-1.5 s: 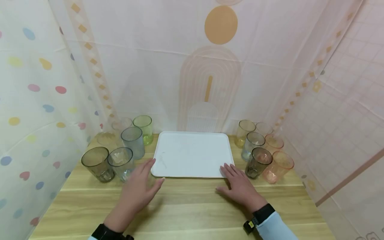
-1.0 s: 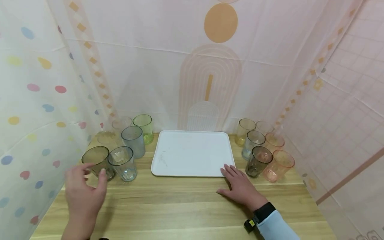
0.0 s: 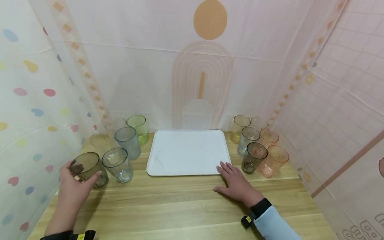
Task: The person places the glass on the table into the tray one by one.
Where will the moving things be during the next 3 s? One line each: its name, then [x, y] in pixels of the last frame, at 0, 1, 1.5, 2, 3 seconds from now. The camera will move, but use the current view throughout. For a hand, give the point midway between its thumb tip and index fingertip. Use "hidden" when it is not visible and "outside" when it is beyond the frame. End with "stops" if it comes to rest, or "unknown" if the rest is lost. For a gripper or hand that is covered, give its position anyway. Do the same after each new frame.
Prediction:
dark gray glass: [91, 169] [132, 188] [151, 171] [156, 146] [160, 122]
left hand: [80, 164] [123, 183] [142, 166] [147, 140] [151, 117]

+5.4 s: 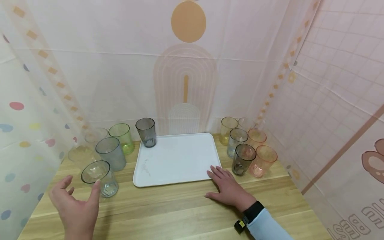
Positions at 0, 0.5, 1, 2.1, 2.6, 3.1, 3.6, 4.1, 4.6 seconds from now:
light blue glass: [101, 179] [101, 179] [99, 179] [130, 167] [141, 153] [143, 145] stops
left hand: [79, 177] [85, 175] [92, 175] [123, 164] [134, 152] [134, 143] [135, 144] [135, 143] [133, 151]

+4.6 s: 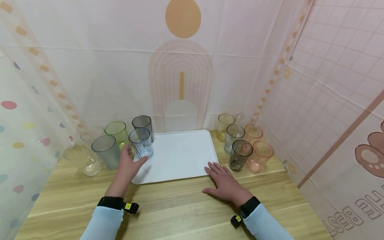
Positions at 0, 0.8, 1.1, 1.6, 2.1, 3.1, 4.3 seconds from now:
clear glass: [83, 160] [83, 160] [83, 160] [82, 160] [80, 163] [104, 171] [135, 162]
left hand: [130, 149] [78, 169] [70, 162] [81, 162] [77, 164] [101, 168] [130, 162]

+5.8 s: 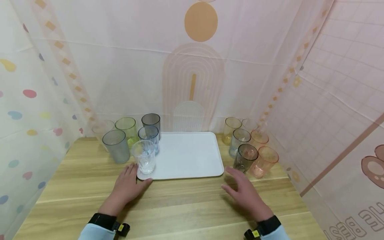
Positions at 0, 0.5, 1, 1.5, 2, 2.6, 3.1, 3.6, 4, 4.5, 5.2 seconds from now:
pink glass: [265, 162] [265, 162] [264, 163] [262, 178] [225, 179] [187, 156] [174, 135] [170, 126] [168, 127] [167, 127] [167, 124]
right hand: [215, 176] [264, 162] [256, 158] [255, 174] [218, 174] [182, 151] [169, 131] [165, 124] [164, 124] [164, 125] [174, 130]

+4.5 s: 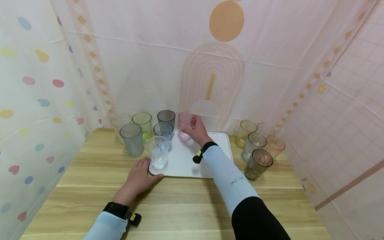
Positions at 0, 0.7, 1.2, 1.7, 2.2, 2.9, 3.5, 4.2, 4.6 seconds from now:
dark gray glass: [259, 164] [259, 164] [259, 164] [259, 164] [258, 164] [238, 156] [197, 146] [184, 136] [183, 137]
right hand: [178, 122] [188, 129] [218, 171] [250, 167] [248, 162] [228, 154] [188, 145] [176, 134] [176, 136]

